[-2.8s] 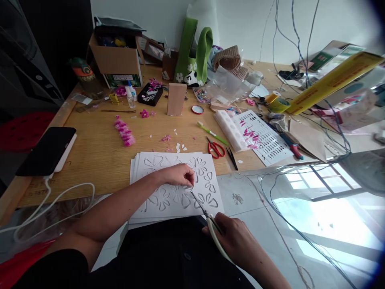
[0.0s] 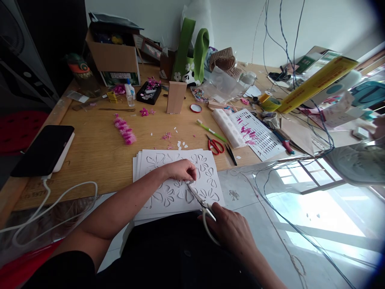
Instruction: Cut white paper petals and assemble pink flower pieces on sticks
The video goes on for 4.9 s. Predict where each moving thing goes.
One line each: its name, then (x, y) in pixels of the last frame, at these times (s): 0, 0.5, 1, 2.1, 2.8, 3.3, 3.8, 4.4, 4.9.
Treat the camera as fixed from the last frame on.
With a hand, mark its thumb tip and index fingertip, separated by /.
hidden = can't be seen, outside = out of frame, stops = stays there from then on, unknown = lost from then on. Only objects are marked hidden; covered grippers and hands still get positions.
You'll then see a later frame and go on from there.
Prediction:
white-handled scissors: (205, 210) (206, 209) (223, 196) (233, 176) (237, 174) (238, 174) (231, 180) stops
left hand: (191, 182)/(195, 181) (191, 181)/(196, 180) (199, 171)/(195, 170) (196, 184)/(198, 189) (195, 182)/(198, 187) (196, 184)/(199, 185) (198, 185)/(198, 183) (197, 182)/(198, 187) (200, 179)/(202, 181)
right hand: (204, 214)/(215, 220) (205, 213)/(216, 220) (219, 203)/(232, 209) (223, 178)/(230, 183) (227, 176)/(234, 181) (227, 177)/(233, 182) (220, 182)/(227, 184) (219, 185)/(223, 187) (219, 185)/(223, 187)

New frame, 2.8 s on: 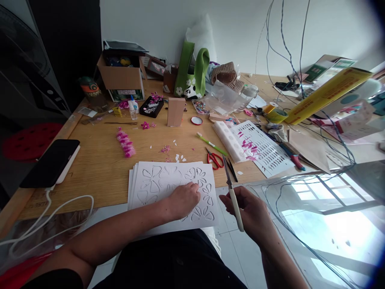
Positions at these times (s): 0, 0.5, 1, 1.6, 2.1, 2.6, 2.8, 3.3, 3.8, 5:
white-handled scissors: (232, 195) (233, 195) (230, 199) (228, 201) (228, 201) (228, 202) (228, 201) (227, 201) (226, 199) (200, 179)
left hand: (190, 199)/(193, 204) (191, 201)/(194, 202) (194, 202)/(194, 200) (193, 200)/(194, 205) (195, 196)/(197, 199) (182, 150)/(180, 148) (182, 150)/(180, 147) (174, 156)/(175, 156) (141, 192)/(141, 183) (184, 201)/(185, 191)
right hand: (221, 196)/(229, 203) (220, 198)/(229, 203) (218, 201)/(225, 202) (215, 204)/(221, 206) (216, 204)/(221, 206) (216, 205)/(220, 206) (216, 204)/(220, 205) (216, 203)/(220, 206) (218, 202)/(223, 201) (208, 186)/(206, 183)

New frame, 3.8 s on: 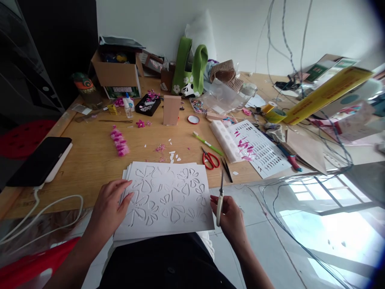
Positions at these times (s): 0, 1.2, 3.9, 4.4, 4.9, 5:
white-handled scissors: (220, 199) (195, 179) (198, 181) stops
white sheet with flower cutouts: (168, 199) (197, 174) stops
white sheet with rows of oval cutouts: (262, 149) (262, 149) hidden (283, 126) (303, 118) (308, 116)
white sheet with bamboo leaf cutouts: hidden hidden (277, 138) (277, 138) (283, 131) (284, 129)
left hand: (132, 191)/(133, 182) (177, 201)/(178, 191) (173, 201)/(179, 191) stops
right hand: (211, 202)/(216, 202) (202, 186)/(200, 183) unknown

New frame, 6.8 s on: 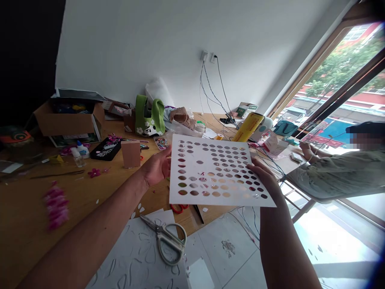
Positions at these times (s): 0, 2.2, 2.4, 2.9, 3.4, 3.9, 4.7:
white-handled scissors: (165, 235) (165, 235) (165, 235) (165, 235) (165, 235) (165, 235) (176, 242)
white sheet with rows of oval cutouts: (217, 171) (146, 266) outside (118, 287) outside stops
white sheet with bamboo leaf cutouts: hidden hidden hidden hidden (144, 212) (112, 182) (119, 210)
left hand: (172, 146)/(183, 152) (74, 248)/(83, 225) outside/(67, 256) (49, 286)/(49, 269) outside/(51, 235) outside/(6, 234) (23, 265)/(32, 256)

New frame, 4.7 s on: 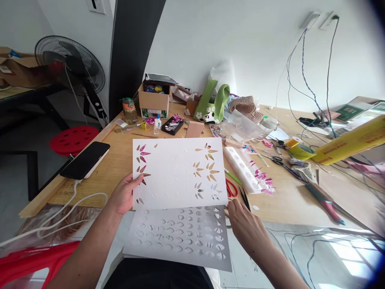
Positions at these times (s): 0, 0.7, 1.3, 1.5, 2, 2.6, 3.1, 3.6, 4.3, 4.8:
white-handled scissors: (227, 215) (249, 200) (288, 206) (321, 204) (293, 195) (288, 221) (201, 222) (214, 216) (299, 207) (301, 208)
white sheet with bamboo leaf cutouts: (179, 173) (177, 175) (189, 204) (196, 219) (188, 216) (189, 217) (188, 212) (188, 213) (172, 191) (185, 213)
thin paper strip: hidden hidden hidden (224, 196) (210, 222) (210, 222) hidden hidden (269, 208) (262, 201)
right hand: (238, 212)/(230, 214) (274, 214)/(264, 215) (278, 223)/(273, 220) (298, 220)/(299, 219) (277, 214)/(280, 213) (258, 224)/(260, 221) (220, 225)/(212, 223) (222, 222)/(217, 219) (273, 204)/(279, 208) (278, 203)/(281, 208)

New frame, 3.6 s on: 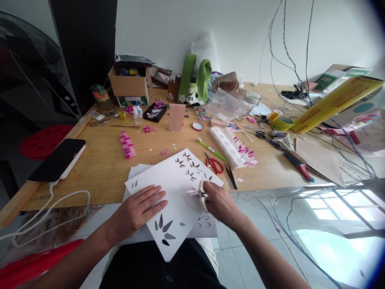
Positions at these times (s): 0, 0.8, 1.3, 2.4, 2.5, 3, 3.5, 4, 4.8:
white-handled scissors: (200, 193) (276, 173) (278, 174) (230, 164) (224, 157) (207, 148) hidden hidden hidden
white sheet with bamboo leaf cutouts: (173, 195) (148, 176) (169, 196) (165, 197) (166, 198) (163, 184) (167, 159) (174, 144) (180, 158)
thin paper strip: hidden (250, 178) (244, 173) stops
left hand: (150, 208)/(168, 203) (130, 180)/(139, 164) (145, 182)/(145, 187) (138, 189)/(142, 183) (137, 188)/(141, 182) (130, 185)/(130, 177) (133, 171)/(130, 160) (146, 168)/(144, 159) (131, 154)/(149, 160)
right hand: (207, 198)/(202, 196) (254, 174)/(259, 177) (258, 173)/(262, 177) (225, 175)/(234, 180) (220, 163)/(229, 165) (205, 151)/(212, 152) (230, 152)/(209, 155) (197, 156)/(199, 148) (206, 159)/(203, 150)

